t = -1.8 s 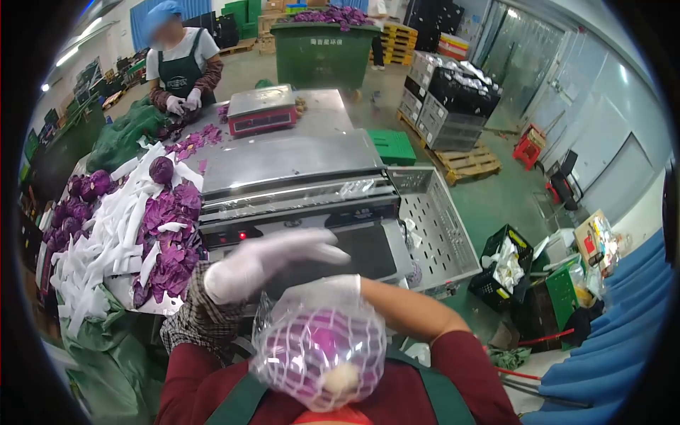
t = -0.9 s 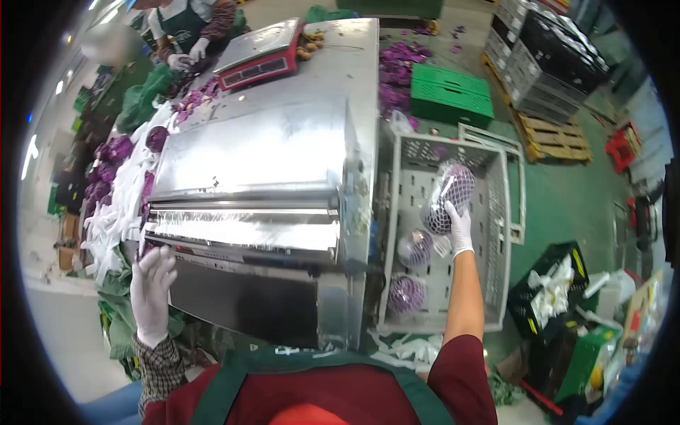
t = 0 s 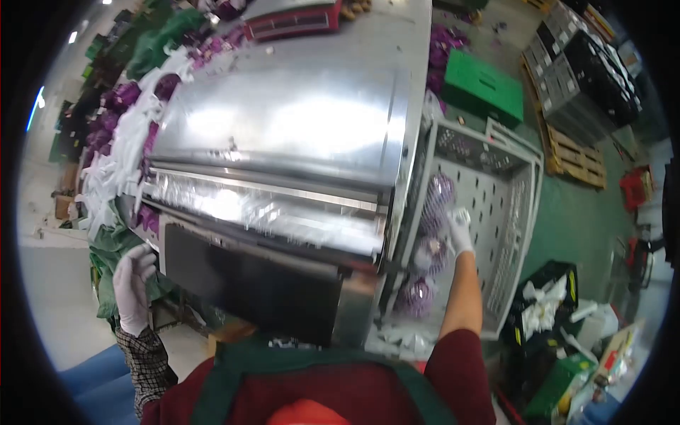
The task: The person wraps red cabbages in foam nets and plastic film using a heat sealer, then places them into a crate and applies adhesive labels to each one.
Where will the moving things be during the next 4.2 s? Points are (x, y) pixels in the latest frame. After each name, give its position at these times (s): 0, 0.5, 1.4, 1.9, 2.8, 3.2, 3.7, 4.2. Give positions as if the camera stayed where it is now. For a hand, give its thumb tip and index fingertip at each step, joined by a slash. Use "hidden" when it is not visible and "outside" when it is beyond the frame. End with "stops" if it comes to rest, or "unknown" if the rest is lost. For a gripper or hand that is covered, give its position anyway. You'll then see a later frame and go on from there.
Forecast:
red cabbage: (168, 87) (168, 87) (168, 87) (168, 87) (168, 87) (168, 87) (168, 87) (155, 91)
white foam net: hidden hidden (198, 83) (96, 180) (133, 142) (149, 109) (173, 81) (173, 91)
left hand: (125, 256)/(139, 245) (113, 200)/(117, 195) (169, 93)/(172, 89) (70, 153)/(75, 140) (115, 130)/(117, 123) (127, 118)/(135, 113) (150, 96)/(159, 95) (147, 99)/(156, 95)
right hand: (447, 213)/(455, 215) (477, 175)/(468, 161) (66, 208)/(78, 189) (73, 146)/(77, 145) (111, 122)/(114, 126) (123, 78)/(127, 80) (158, 55)/(160, 57) (146, 73)/(157, 78)

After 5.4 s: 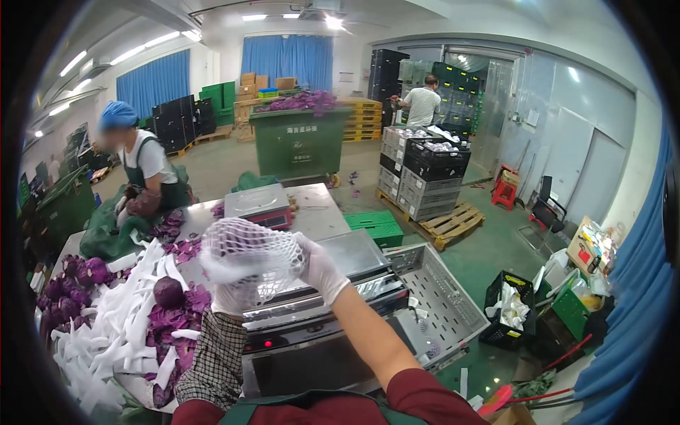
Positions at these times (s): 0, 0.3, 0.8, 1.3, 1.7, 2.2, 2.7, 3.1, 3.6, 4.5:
red cabbage: (250, 258) (291, 248) (308, 262) (308, 262) (308, 262) (311, 271) (326, 363) (331, 374) (334, 401) (405, 375)
white foam net: (250, 258) (292, 249) (304, 261) (304, 261) (304, 261) (308, 270) (328, 361) (328, 371) (333, 401) (409, 370)
clear plastic film sheet: hidden hidden hidden (308, 303) (293, 242) (299, 264) (326, 347) (327, 363) (333, 399) (421, 359)
left hand: (231, 256)/(250, 248) (278, 232)/(297, 228) (249, 245)/(253, 252) (251, 313)/(239, 320) (224, 250)/(229, 242) (290, 254)/(291, 257) (297, 359)/(297, 361) (257, 361)/(264, 372) (310, 405)/(310, 407) (405, 329)/(426, 338)
right hand: (292, 236)/(275, 237) (314, 228)/(314, 234) (301, 230)/(300, 237) (370, 281)/(385, 282) (379, 217)/(373, 219) (318, 254)/(312, 257) (378, 354)/(369, 349) (387, 322)/(387, 335) (360, 395)/(357, 395) (457, 345)/(442, 327)

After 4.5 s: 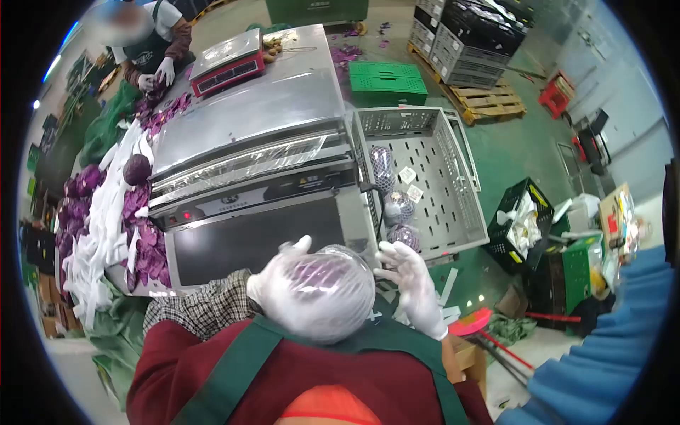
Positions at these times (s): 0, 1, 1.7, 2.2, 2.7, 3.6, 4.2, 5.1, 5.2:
red cabbage: (319, 294) (380, 136) hidden hidden hidden hidden hidden hidden hidden
white foam net: (319, 294) (379, 135) hidden hidden hidden hidden hidden hidden hidden
white foam net: hidden hidden (102, 244) (82, 216) (88, 232) (107, 199) (113, 177) (127, 167) (135, 170)
clear plastic film sheet: (319, 294) (377, 133) hidden hidden hidden hidden hidden hidden hidden
left hand: (309, 238)/(345, 260) (169, 251)/(194, 244) (107, 251)/(109, 251) (69, 217)/(69, 210) (76, 203)/(73, 190) (100, 182)/(100, 179) (108, 173)/(111, 169) (116, 176)/(122, 173) (119, 179)/(125, 178)
right hand: (381, 297)/(379, 250) (383, 133)/(386, 137) (398, 71)/(396, 78) (118, 162)/(131, 161) (77, 197)/(77, 192) (103, 173)/(106, 170) (103, 157)/(107, 158) (130, 139)/(137, 142) (141, 145)/(150, 147)

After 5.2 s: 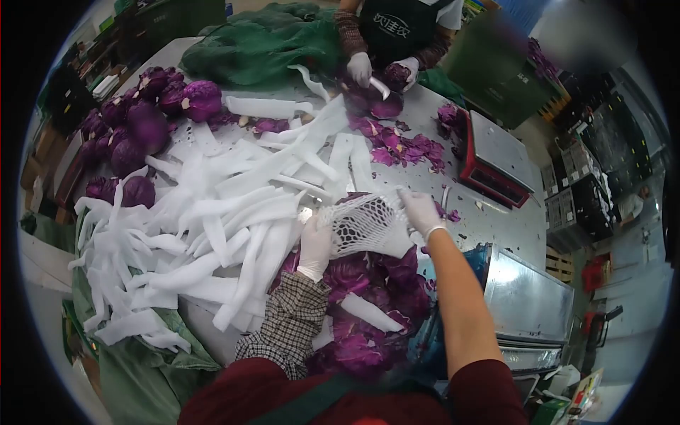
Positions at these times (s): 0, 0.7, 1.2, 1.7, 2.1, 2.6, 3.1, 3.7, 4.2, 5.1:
red cabbage: (359, 218) (388, 338) (490, 406) (578, 349) (558, 322) (569, 334) (569, 334) (525, 405) (506, 411) outside
white foam net: (368, 224) (406, 356) (505, 424) (582, 353) (559, 320) (566, 330) (566, 330) (521, 404) (504, 409) outside
clear plastic film sheet: hidden hidden hidden hidden hidden (533, 361) (592, 342) (533, 394) (506, 411) outside
left hand: (329, 215)/(337, 218) (423, 366)/(431, 333) (483, 411)/(511, 384) (583, 350)/(591, 343) (558, 304)/(552, 302) (504, 357)/(484, 359) (584, 345)/(597, 317) (543, 398)/(528, 394) outside/(479, 416) outside
right hand: (397, 192)/(401, 203) (514, 314)/(481, 344) (559, 409)/outside (590, 330)/(579, 321) (581, 315)/(570, 304) (561, 358)/(562, 357) (607, 340)/(608, 332) (536, 390)/(526, 380) (516, 421)/(514, 417) outside

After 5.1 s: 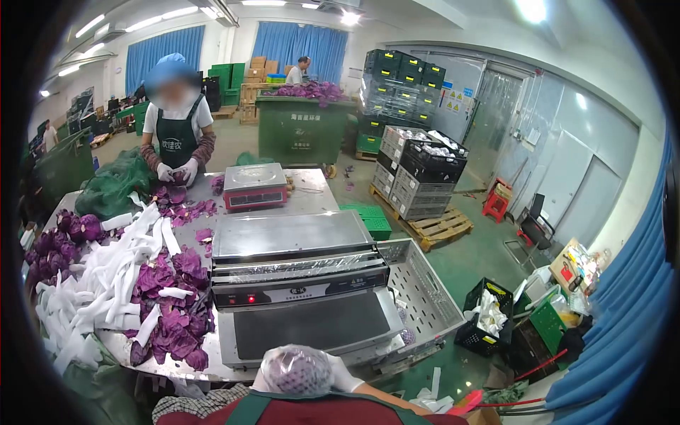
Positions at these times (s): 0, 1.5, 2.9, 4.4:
red cabbage: (296, 372) (424, 329) hidden hidden
white foam net: (296, 372) (424, 329) hidden hidden
white foam net: hidden hidden (103, 278) (66, 303)
clear plastic film sheet: (296, 372) (424, 329) hidden hidden
left hand: (297, 371)/(298, 367) (340, 281)/(343, 287) (88, 285)/(86, 279) (60, 273)/(61, 270)
right hand: (311, 363)/(305, 358) (417, 320)/(421, 313) (363, 276)/(360, 279) (59, 268)/(60, 268)

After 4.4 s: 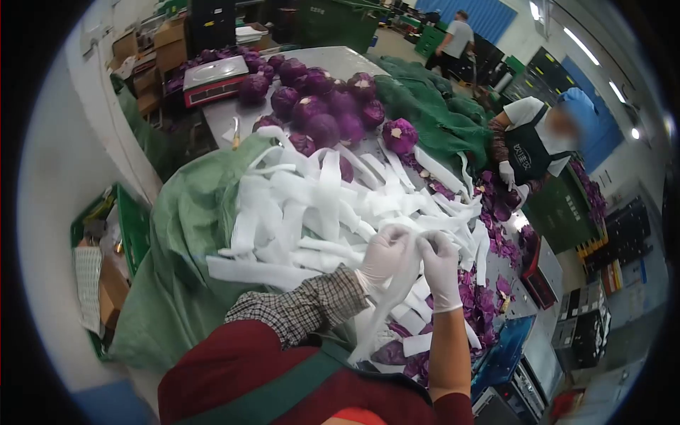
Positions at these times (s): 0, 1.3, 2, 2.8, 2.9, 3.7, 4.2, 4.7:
bright purple cabbage: (399, 135) (399, 135) (410, 132) (414, 350) (416, 386) (437, 421) (462, 409) (451, 404)
white foam net: (391, 292) (415, 104) (411, 138) (419, 353) (421, 388) (434, 420) (459, 405) (449, 402)
left hand: (409, 236)/(413, 235) (393, 95)/(401, 113) (399, 113)/(396, 125) (422, 307)/(427, 316) (435, 342)/(439, 350) (424, 399)/(441, 400) (437, 376)/(461, 376) (427, 387)/(445, 381)
right hand: (422, 239)/(420, 238) (442, 94)/(436, 95) (425, 151)/(427, 143) (488, 359)/(469, 359) (477, 398)/(461, 401) outside/(447, 424) outside outside

